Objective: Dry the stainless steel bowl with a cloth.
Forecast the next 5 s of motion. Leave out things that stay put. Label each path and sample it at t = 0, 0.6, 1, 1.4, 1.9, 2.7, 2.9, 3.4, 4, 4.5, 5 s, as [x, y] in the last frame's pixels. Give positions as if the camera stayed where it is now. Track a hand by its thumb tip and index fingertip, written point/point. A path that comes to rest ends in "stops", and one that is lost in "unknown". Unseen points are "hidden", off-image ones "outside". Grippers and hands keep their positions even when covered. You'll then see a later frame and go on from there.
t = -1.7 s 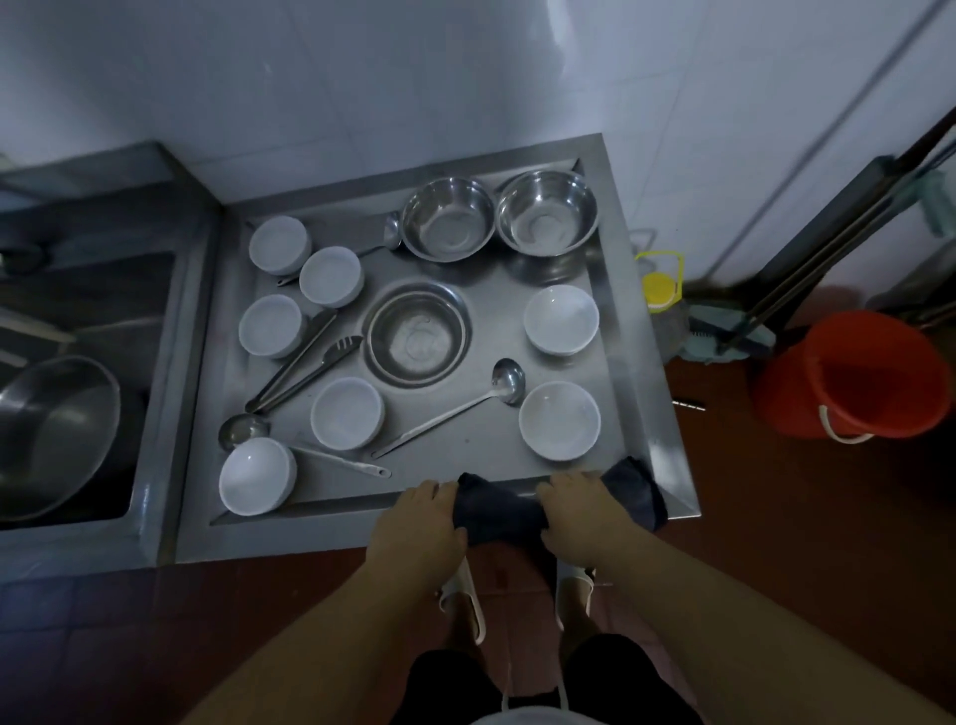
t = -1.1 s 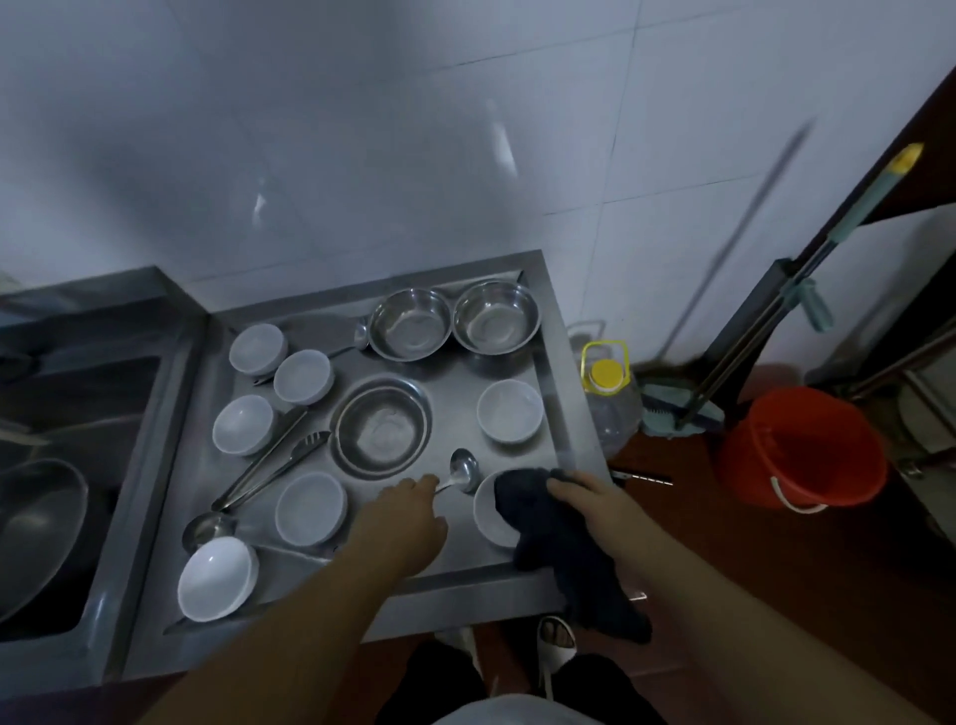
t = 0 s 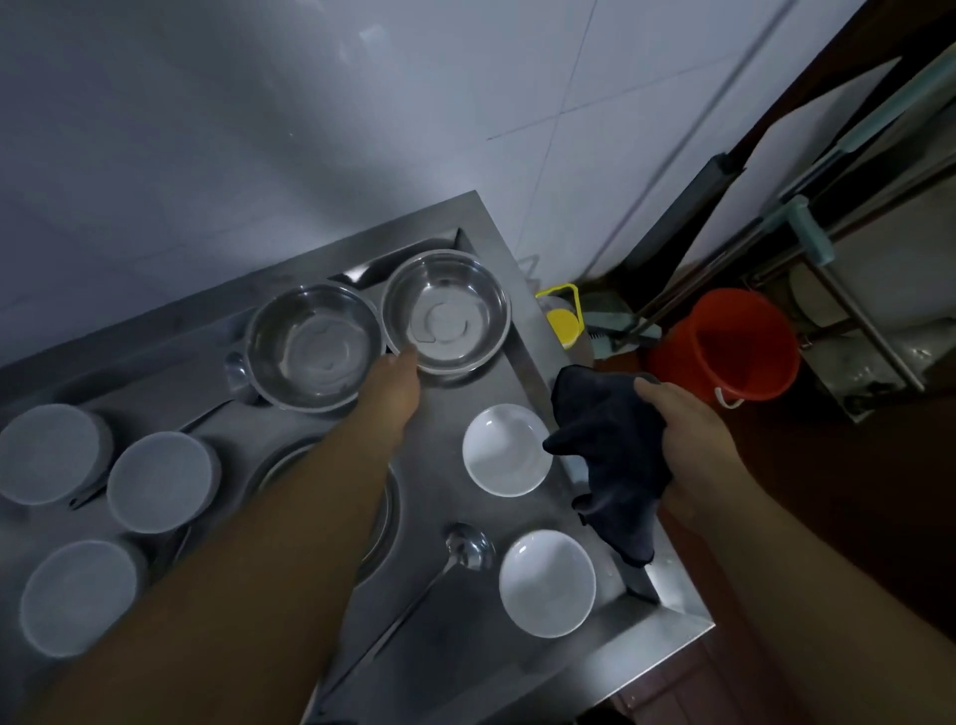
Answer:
dark blue cloth: [612, 451] [611, 467] [643, 497] [748, 580] outside outside outside outside outside hidden outside
stainless steel bowl: [445, 312] [440, 314] [421, 353] [485, 464] outside hidden hidden outside outside outside outside
left hand: [410, 345]/[412, 364] [393, 362]/[390, 365] [386, 371]/[382, 368] [427, 497]/[429, 485] outside unknown
right hand: [631, 381]/[626, 394] [632, 400]/[624, 409] [665, 427]/[656, 440] [778, 496]/[731, 485] outside unknown

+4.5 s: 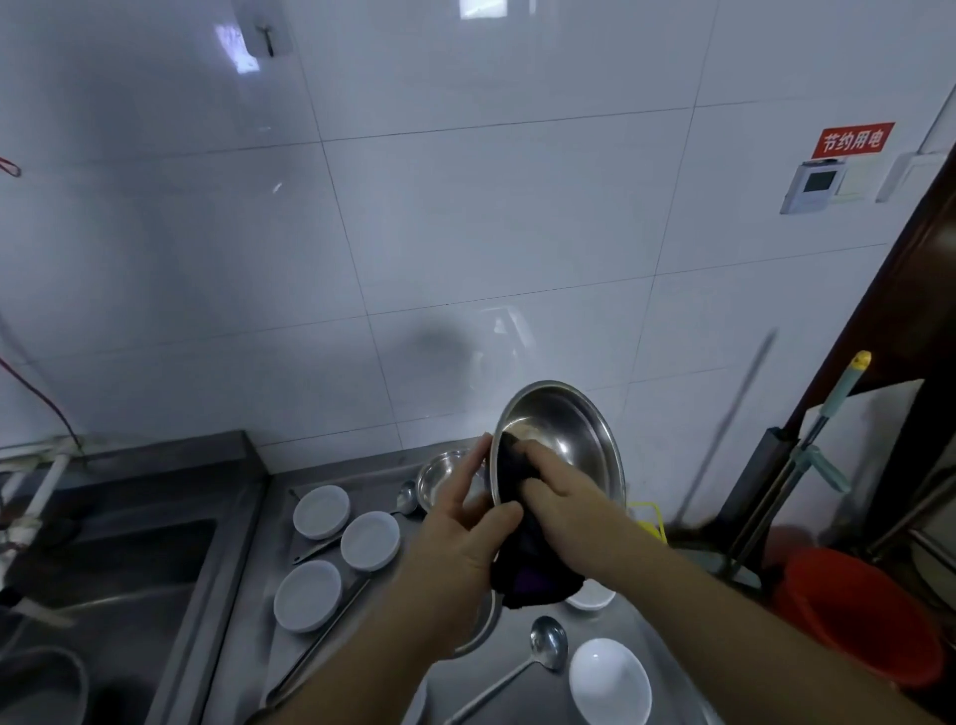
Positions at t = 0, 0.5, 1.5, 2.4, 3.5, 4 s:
dark blue cloth: [530, 546] [559, 511] [572, 541] [527, 447] [578, 497] [560, 510]
stainless steel bowl: [559, 460] [545, 474] [532, 465] [532, 447] [531, 435] [525, 426]
left hand: [519, 513]/[500, 441] [543, 537]/[516, 448] [485, 492]/[501, 485] [487, 442]/[510, 422] [499, 435]/[530, 413] [527, 439]/[561, 411]
right hand: [521, 482]/[489, 466] [566, 420]/[510, 462] [577, 449]/[529, 469] [517, 482]/[493, 435] [568, 423]/[557, 436] [555, 438]/[534, 442]

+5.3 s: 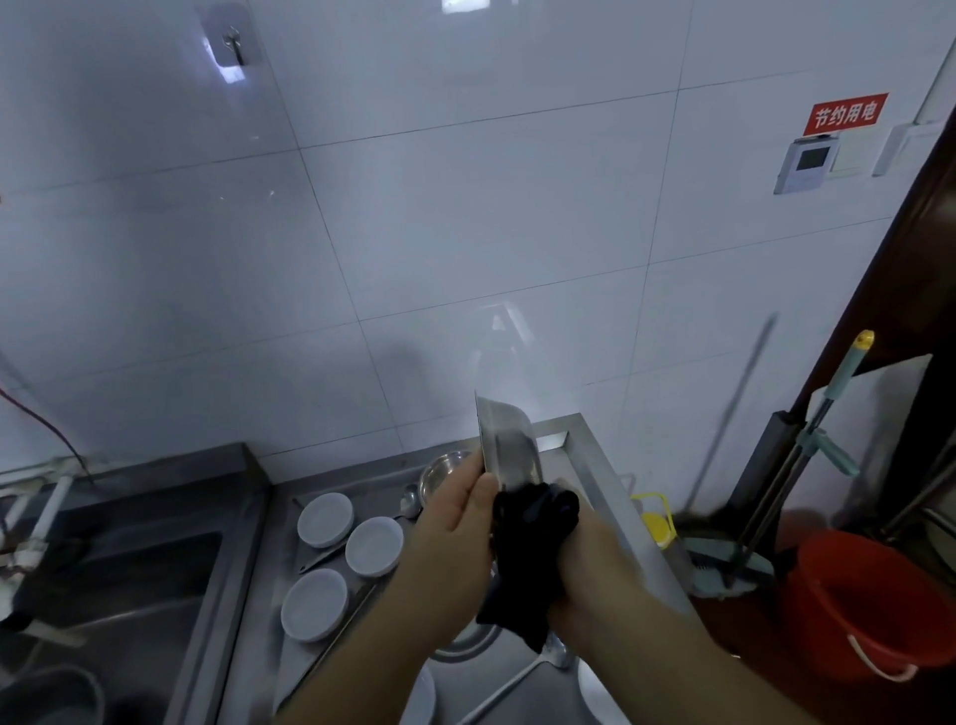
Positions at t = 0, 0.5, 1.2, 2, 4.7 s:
dark blue cloth: [527, 553] [536, 530] [492, 593] [607, 528] [593, 498]
stainless steel bowl: [508, 456] [474, 491] [437, 515] [537, 469] [553, 466]
left hand: [489, 464]/[529, 446] [508, 553]/[528, 563] [354, 507]/[357, 496] [479, 484]/[481, 476] [437, 516]/[442, 523]
right hand: [536, 494]/[511, 504] [504, 444]/[510, 460] [491, 520]/[496, 515] [602, 474]/[601, 474] [584, 474]/[594, 475]

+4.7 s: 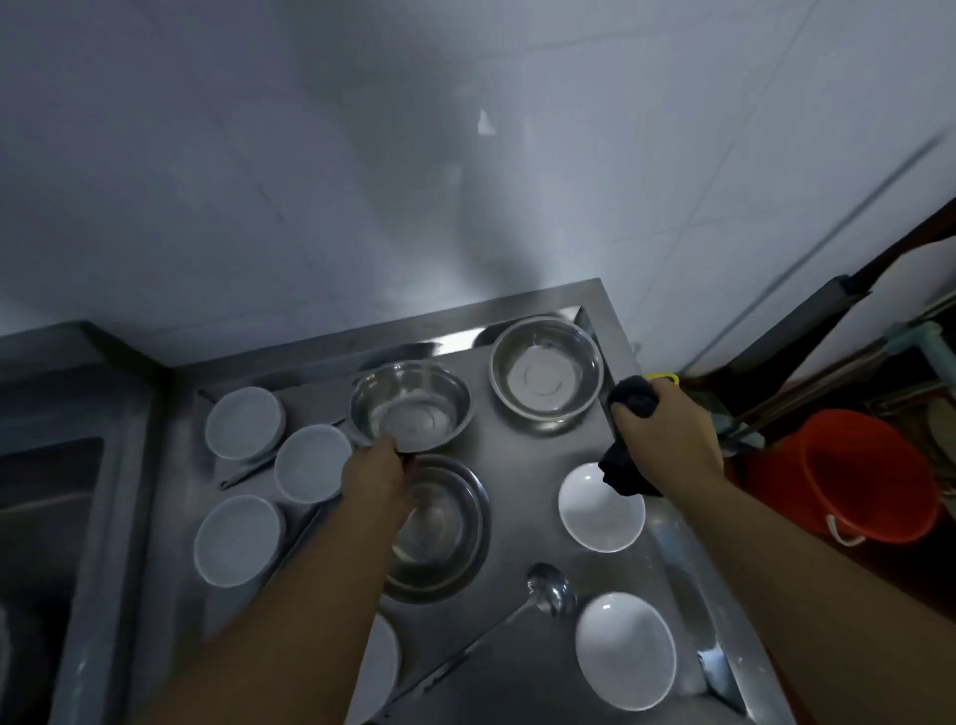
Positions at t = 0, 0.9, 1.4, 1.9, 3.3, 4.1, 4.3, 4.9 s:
dark blue cloth: [627, 441] [400, 615] [522, 617] outside outside [326, 665] [350, 610] [329, 720]
stainless steel bowl: [409, 407] [475, 561] [480, 597] outside [235, 654] [268, 590] [297, 620] [244, 547]
left hand: [397, 440]/[404, 447] [384, 678]/[426, 570] outside/[410, 599] outside/[124, 654] outside/[88, 572] outside/[118, 560] outside/[194, 579] [168, 582]/[261, 595]
right hand: [618, 405]/[633, 405] [389, 679]/[312, 547] [480, 542]/[503, 526] [157, 651]/[70, 618] outside [286, 566]/[252, 557] [335, 475]/[286, 502] [353, 528]/[292, 566]

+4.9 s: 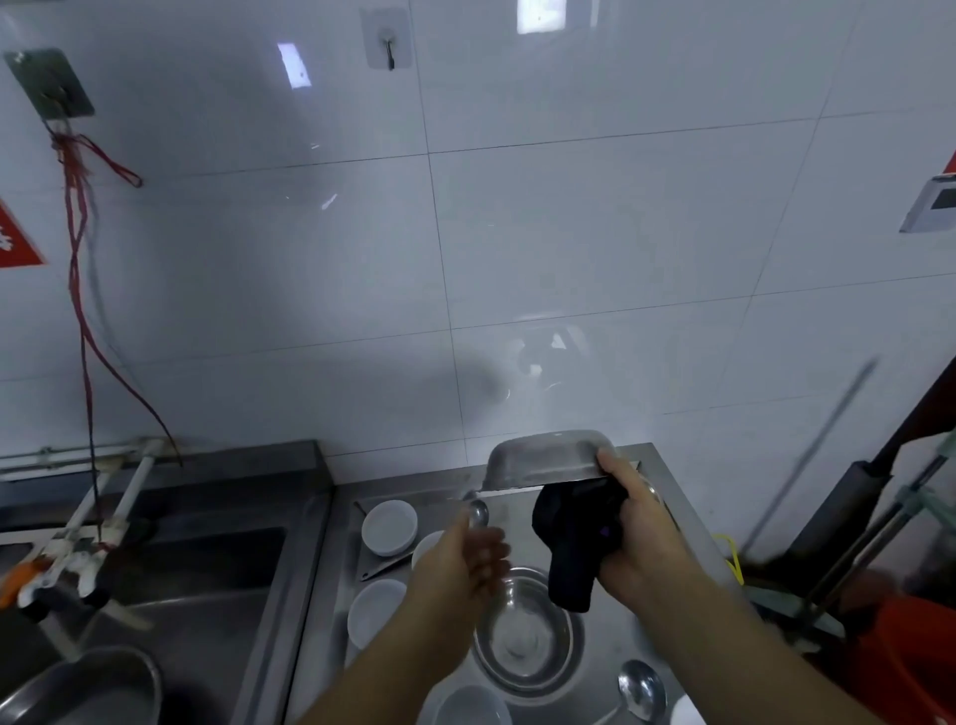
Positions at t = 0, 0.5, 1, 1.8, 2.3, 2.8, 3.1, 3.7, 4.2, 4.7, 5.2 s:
dark blue cloth: [577, 534] [565, 611] [533, 490] [582, 451] [546, 531] [528, 487] [549, 460] [554, 538] [574, 556] [558, 598] [582, 631]
stainless steel bowl: [548, 462] [478, 470] [509, 487] [529, 508] [506, 456] [499, 471] [543, 527] [525, 473] [506, 514] [469, 534] [492, 555]
left hand: [472, 516]/[501, 541] [441, 463]/[462, 453] [487, 472]/[520, 464] [499, 472]/[525, 466] [481, 441]/[506, 424] [498, 453]/[532, 455] [514, 470]/[544, 474] [515, 481]/[546, 481] [541, 566]/[554, 566] [496, 614]/[507, 593] [422, 534]/[438, 528]
right hand: [590, 453]/[568, 466] [583, 496]/[528, 543] [530, 483]/[526, 433] [578, 399]/[550, 400] [559, 470]/[531, 478] [522, 491]/[534, 432] [555, 434]/[535, 413] [567, 484]/[542, 487] [560, 492]/[573, 508] [547, 549]/[560, 535] [570, 573]/[587, 554]

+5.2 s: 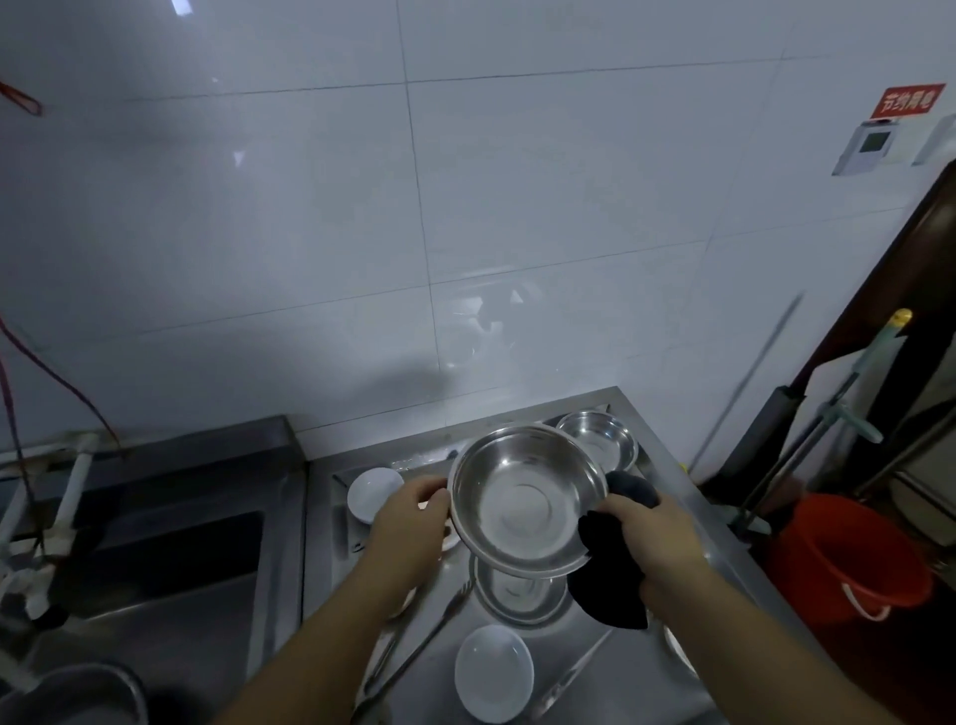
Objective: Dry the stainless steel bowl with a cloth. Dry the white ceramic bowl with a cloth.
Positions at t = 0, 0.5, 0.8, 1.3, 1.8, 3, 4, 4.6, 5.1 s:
dark blue cloth: [612, 556] [684, 512] [713, 471] [695, 438] [657, 445] [697, 497] [588, 441] [513, 512] [479, 503]
stainless steel bowl: [527, 499] [603, 471] [634, 445] [626, 432] [601, 440] stops
white ceramic bowl: [661, 534] [661, 534] [661, 534] [661, 534] [661, 534] [661, 530] [575, 464] [494, 531] [479, 527]
left hand: [446, 490]/[462, 483] [543, 471]/[546, 470] [585, 448]/[586, 450] [584, 442]/[586, 437] [566, 446]/[563, 444] [632, 543]/[625, 537] [570, 467]/[585, 467] [468, 479]/[515, 489] [448, 471]/[492, 465]
right hand: [597, 505]/[605, 487] [667, 475]/[667, 465] [697, 444]/[697, 435] [681, 429]/[679, 417] [646, 428]/[646, 433] [675, 477]/[689, 480] [589, 462]/[582, 420] [496, 531]/[499, 481] [493, 509]/[460, 485]

